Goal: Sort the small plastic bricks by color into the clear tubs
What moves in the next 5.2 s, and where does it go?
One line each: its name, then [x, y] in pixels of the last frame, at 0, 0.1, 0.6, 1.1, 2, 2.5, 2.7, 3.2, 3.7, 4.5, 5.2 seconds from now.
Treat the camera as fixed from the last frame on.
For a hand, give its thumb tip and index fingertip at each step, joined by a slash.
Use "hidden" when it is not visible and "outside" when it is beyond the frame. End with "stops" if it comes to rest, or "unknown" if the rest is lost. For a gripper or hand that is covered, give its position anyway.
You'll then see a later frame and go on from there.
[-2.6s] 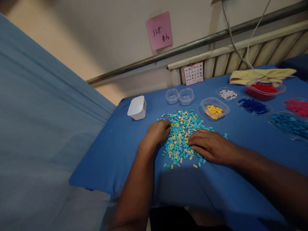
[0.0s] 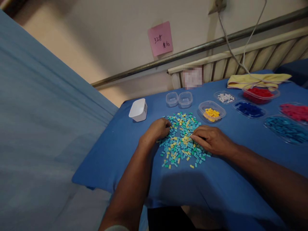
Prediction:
pile of mixed blue, green and yellow bricks: [182, 139] [182, 139] [182, 139] [182, 139] [179, 134] [181, 138] [181, 134] [178, 139] [179, 141] [177, 139] [175, 140]
left hand: [168, 130]/[172, 130] [169, 130]/[173, 130] [168, 125]/[169, 125] [206, 105]/[203, 106] [187, 175]/[187, 155] [209, 189]/[207, 160] [198, 161]/[194, 141] [164, 123]/[162, 117] [146, 119]/[153, 120] [148, 120]/[154, 123] [149, 119]/[154, 122]
right hand: [192, 138]/[193, 142] [192, 138]/[193, 142] [191, 141]/[192, 144] [186, 156]/[191, 156] [187, 156]/[179, 147] [215, 156]/[205, 142] [219, 150]/[219, 134] [188, 149]/[189, 132] [162, 134]/[169, 121] [188, 170]/[184, 149] [168, 147]/[172, 132]

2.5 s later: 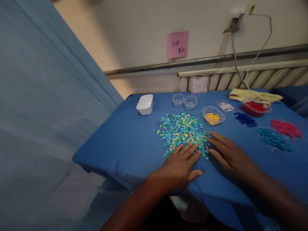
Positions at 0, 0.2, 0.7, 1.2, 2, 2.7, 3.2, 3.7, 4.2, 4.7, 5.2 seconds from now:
clear tub of yellow bricks: [214, 116] [214, 116] [214, 116] [214, 116] [214, 116] [214, 116] [210, 114] [206, 101] [209, 100] stops
clear plastic tub: [191, 103] [191, 103] [191, 103] [191, 103] [191, 103] [191, 103] [191, 103] [191, 103] [195, 103] [217, 119] [217, 119]
pile of mixed blue, green and yellow bricks: [183, 133] [184, 130] [179, 134] [179, 137] [179, 134] [176, 135] [180, 134] stops
left hand: [203, 176]/[204, 154] [196, 154]/[194, 138] [168, 119]/[167, 114] [154, 112]/[158, 115] [155, 113]/[158, 117] [156, 113]/[159, 117] [156, 112]/[159, 118] [157, 113]/[158, 120] [157, 113]/[158, 121] [158, 115]/[160, 119] [160, 118]/[160, 117]
right hand: [211, 152]/[204, 140] [215, 148]/[216, 135] [188, 144]/[190, 130] [165, 128]/[173, 119] [186, 161]/[184, 143] [170, 139]/[174, 128] [212, 121]/[212, 118] [206, 102]/[206, 99] [198, 110]/[197, 108] [233, 127]/[226, 120] [224, 130]/[217, 124]

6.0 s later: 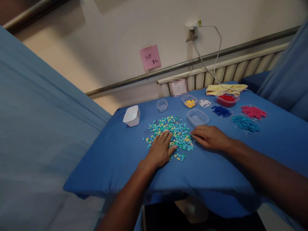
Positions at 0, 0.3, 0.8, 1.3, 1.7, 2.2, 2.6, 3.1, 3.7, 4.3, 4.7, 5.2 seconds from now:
pile of mixed blue, green and yellow bricks: [172, 133] [172, 137] [167, 139] stops
left hand: [178, 146]/[174, 134] [159, 128]/[158, 122] [137, 117]/[142, 118] [142, 118]/[147, 120] [142, 117]/[147, 119] [144, 118]/[147, 120] [144, 118]/[148, 121] [145, 118]/[148, 121] stops
right hand: [194, 138]/[190, 137] [189, 139]/[187, 141] [188, 135]/[184, 136] [190, 136]/[190, 138] [199, 116]/[197, 115] [190, 132]/[182, 130] [191, 132]/[187, 132] [190, 134]/[190, 136] [183, 129]/[180, 129] [180, 137]/[177, 137] [180, 134]/[176, 133] [184, 131]/[182, 131]

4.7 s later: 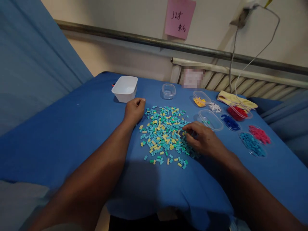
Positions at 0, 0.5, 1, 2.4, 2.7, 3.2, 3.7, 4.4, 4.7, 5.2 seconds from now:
right hand: [187, 135]/[182, 132] [196, 133]/[192, 131] [191, 148]/[182, 146] [191, 141]/[189, 140] [212, 122]/[213, 118] [189, 166]/[182, 160] [191, 153]/[184, 152] [180, 144]/[175, 144] [178, 146]/[176, 149] [177, 148]/[175, 150]

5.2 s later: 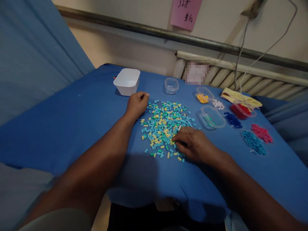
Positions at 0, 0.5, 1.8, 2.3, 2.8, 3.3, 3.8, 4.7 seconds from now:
right hand: [178, 143]/[175, 144] [180, 144]/[178, 145] [216, 117]/[215, 112] [174, 147]/[168, 148] [178, 146]/[173, 142] [168, 141]/[162, 139] [168, 138]/[163, 138] [172, 132]/[166, 130]

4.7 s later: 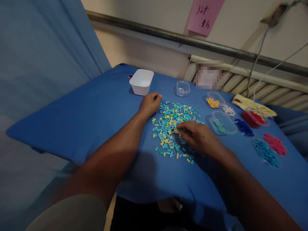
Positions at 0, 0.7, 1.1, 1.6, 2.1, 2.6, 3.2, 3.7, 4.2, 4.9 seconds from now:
left hand: [161, 96]/[162, 99] [161, 96]/[161, 100] [161, 96]/[162, 100] [161, 97]/[162, 100] [161, 97]/[162, 100] [162, 97]/[162, 101] [161, 97]/[162, 101] [168, 100]/[168, 102] [187, 129]/[192, 119] [175, 109]/[176, 104]
right hand: [182, 132]/[176, 130] [193, 136]/[188, 136] [176, 151]/[176, 157] [171, 152]/[170, 155] [175, 153]/[174, 156] [161, 156]/[161, 157] [208, 127]/[208, 127] [225, 121]/[223, 118] unknown

